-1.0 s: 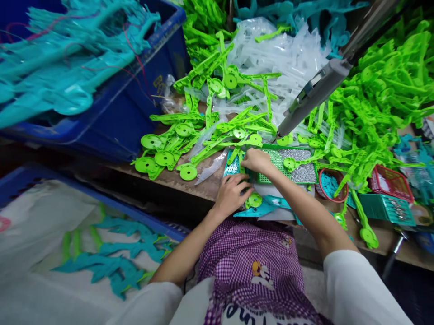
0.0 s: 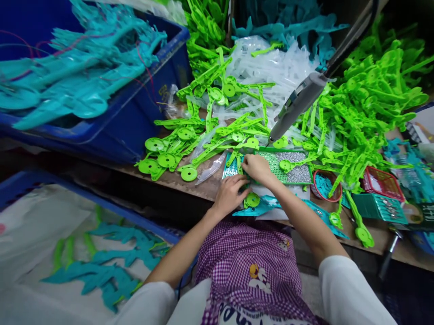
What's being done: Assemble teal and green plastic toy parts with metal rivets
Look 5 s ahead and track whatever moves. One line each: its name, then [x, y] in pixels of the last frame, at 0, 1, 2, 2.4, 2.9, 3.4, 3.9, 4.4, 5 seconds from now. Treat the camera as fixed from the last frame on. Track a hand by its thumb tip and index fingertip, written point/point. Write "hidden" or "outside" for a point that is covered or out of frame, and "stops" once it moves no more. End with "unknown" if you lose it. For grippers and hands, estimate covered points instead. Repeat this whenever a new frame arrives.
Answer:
left hand: [249, 188]/[249, 183] [234, 169]/[240, 168] [237, 171]/[240, 169] stops
right hand: [243, 163]/[244, 165] [239, 172]/[237, 175] [245, 180]/[238, 172] [253, 178]/[241, 161] [247, 179]/[241, 178] [253, 179]/[249, 178] [246, 186]/[246, 188] [247, 185]/[247, 188] [246, 185]/[245, 181]

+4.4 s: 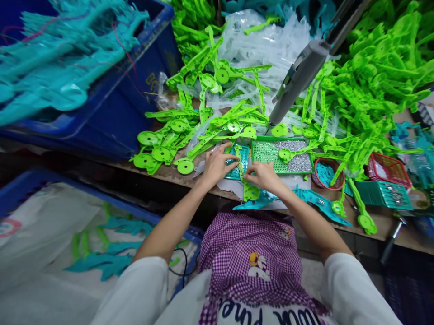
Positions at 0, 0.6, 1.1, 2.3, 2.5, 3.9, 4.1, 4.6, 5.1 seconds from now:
left hand: [236, 163]/[238, 160] [236, 163]/[239, 161] [238, 171]/[242, 161] [241, 177]/[243, 174] [243, 179]/[243, 175] [243, 181]/[243, 176] [243, 181]/[242, 176] [248, 181]/[247, 175] [239, 189]/[259, 197]
right hand: [246, 176]/[246, 180] [244, 176]/[243, 173] [242, 176]/[242, 168] [244, 190]/[244, 196] [245, 190]/[244, 196] [263, 197]/[254, 193] [265, 198]/[256, 193] [268, 202]/[260, 198] [273, 195]/[269, 196]

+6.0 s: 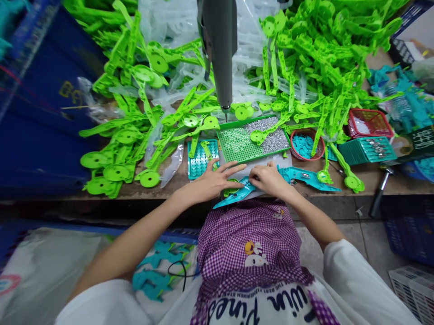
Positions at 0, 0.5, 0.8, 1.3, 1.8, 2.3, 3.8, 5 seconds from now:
green plastic arm with disc: [229, 185] [229, 185] [229, 185] [231, 183] [233, 183] [234, 184] [211, 173] [213, 178]
left hand: [218, 185]/[244, 188] [216, 185]/[243, 188] [216, 185]/[243, 188] [215, 183]/[242, 187] [217, 182]/[242, 186] [219, 182]/[242, 183] [215, 179]/[219, 172] [178, 127]/[176, 120]
right hand: [250, 179]/[251, 182] [264, 174]/[264, 179] [265, 174]/[265, 180] [274, 172]/[275, 178] [276, 176]/[275, 174] [266, 187]/[260, 184] [223, 184]/[216, 179] [227, 186]/[220, 177]

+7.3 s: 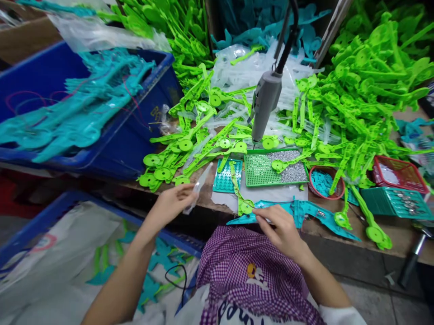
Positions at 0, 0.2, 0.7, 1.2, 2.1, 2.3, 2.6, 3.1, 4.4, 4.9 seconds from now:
clear plastic blade: [198, 188] [209, 195] [234, 186] [234, 185] [234, 188] [234, 188] [232, 182] [233, 188] stops
narrow green plastic strip: hidden hidden hidden hidden hidden hidden hidden hidden [211, 158] [227, 168]
left hand: [202, 194]/[199, 187] [207, 205]/[204, 197] [237, 195]/[227, 181] [239, 193]/[227, 181] [237, 196]/[227, 181] [238, 197]/[228, 180] [237, 197]/[231, 180] [233, 180]/[236, 172] [207, 149]/[209, 147] [208, 164]/[213, 164]
right hand: [257, 214]/[250, 211] [253, 211]/[247, 210] [252, 206]/[246, 204] [253, 204]/[247, 201] [250, 204]/[245, 201] [251, 204]/[245, 200] [237, 205]/[232, 192] [235, 205]/[229, 193] [256, 206]/[248, 198] [239, 176]/[229, 163]

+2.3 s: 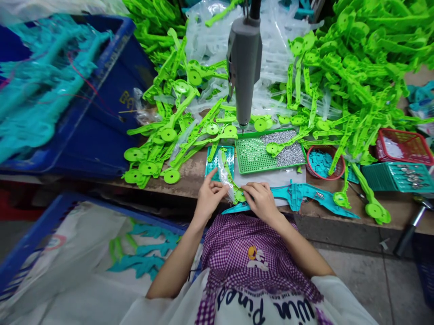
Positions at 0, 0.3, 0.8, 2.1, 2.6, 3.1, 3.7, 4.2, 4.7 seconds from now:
narrow green plastic strip: hidden hidden hidden [197, 147] [213, 157] [227, 164] [227, 171] stops
left hand: [230, 186]/[219, 169] [229, 186]/[223, 169] [225, 169]/[228, 160] [190, 137]/[193, 135] [192, 153]/[198, 153] [210, 160]/[215, 154] [215, 163]/[225, 155] [225, 164]/[227, 158] [225, 165]/[227, 157]
right hand: [245, 192]/[239, 189] [230, 194]/[224, 182] [228, 195]/[222, 182] [248, 195]/[239, 188] [225, 165]/[213, 151] [245, 202]/[239, 187] [237, 207]/[232, 192] [242, 204]/[234, 195] [244, 205]/[233, 197]

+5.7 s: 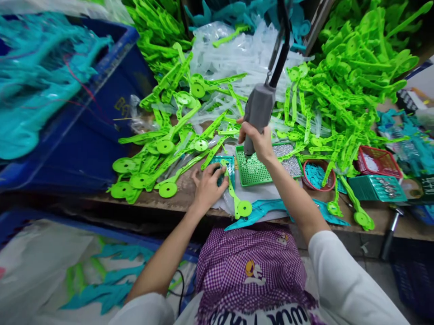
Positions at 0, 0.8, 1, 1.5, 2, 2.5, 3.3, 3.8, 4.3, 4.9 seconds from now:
grey electric screwdriver: [258, 117] [256, 128] [271, 119] [228, 120] [204, 124] [261, 124] [262, 134] [262, 156] [236, 163] [273, 146]
left hand: [226, 178]/[226, 171] [226, 178]/[227, 172] [226, 178]/[228, 172] [226, 178]/[228, 173] [227, 179]/[229, 173] [224, 178]/[221, 169] [235, 195]/[219, 181] [237, 195]/[223, 183] [236, 196]/[225, 184] [238, 201]/[222, 181]
right hand: [241, 119]/[239, 122] [246, 129]/[243, 137] [255, 118]/[244, 126] [214, 122]/[216, 136] [193, 137]/[205, 146] [249, 127]/[242, 133] [253, 133]/[245, 138] [245, 167]/[230, 167] [216, 180]/[224, 179] [260, 149]/[250, 152]

